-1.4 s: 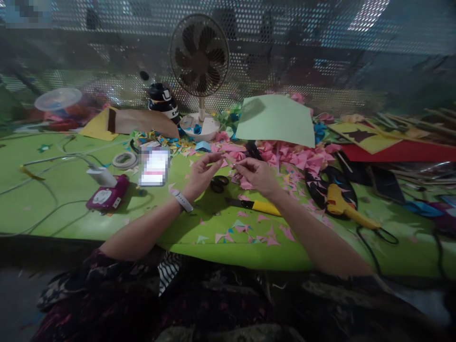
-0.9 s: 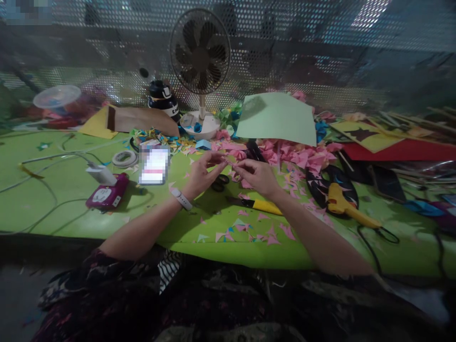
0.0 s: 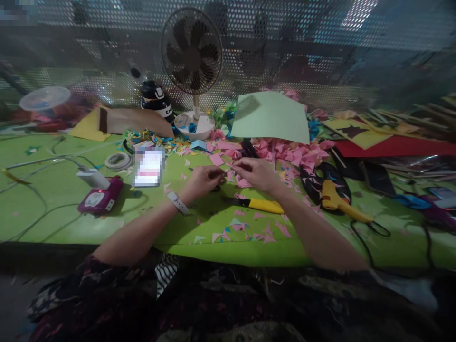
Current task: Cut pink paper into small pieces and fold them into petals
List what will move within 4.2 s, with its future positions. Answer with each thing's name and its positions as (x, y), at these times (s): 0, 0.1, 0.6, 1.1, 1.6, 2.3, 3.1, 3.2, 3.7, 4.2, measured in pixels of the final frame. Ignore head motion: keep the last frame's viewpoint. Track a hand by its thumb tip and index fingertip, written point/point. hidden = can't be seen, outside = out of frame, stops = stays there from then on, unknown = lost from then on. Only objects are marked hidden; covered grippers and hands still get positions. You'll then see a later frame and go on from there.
small folded pink paper petal: (227, 171) (227, 171) (198, 144) (183, 135) (214, 160) (224, 163) (230, 171) stops
small blue pen-like glue tube: hidden hidden hidden (200, 143) (252, 148) (243, 164) hidden hidden hidden hidden
left hand: (227, 177)/(226, 179) (228, 178)/(227, 180) (198, 142)/(199, 146) (185, 137)/(186, 140) (216, 157)/(217, 159) (219, 158)/(220, 162) (234, 173)/(231, 176) stops
right hand: (233, 167)/(231, 170) (232, 167)/(231, 170) (209, 150)/(210, 151) (211, 148)/(206, 143) (243, 150)/(249, 150) (231, 165)/(237, 167) (231, 169)/(228, 175) (233, 168)/(231, 176) (235, 166)/(235, 177) (239, 167)/(235, 165)

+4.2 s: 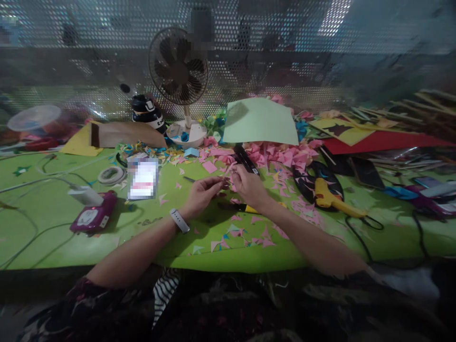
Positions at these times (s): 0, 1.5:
small folded pink paper petal: (225, 180) (209, 174)
left hand: (228, 182)/(228, 181) (213, 171)/(208, 176)
right hand: (232, 173)/(228, 171) (219, 185)/(217, 173)

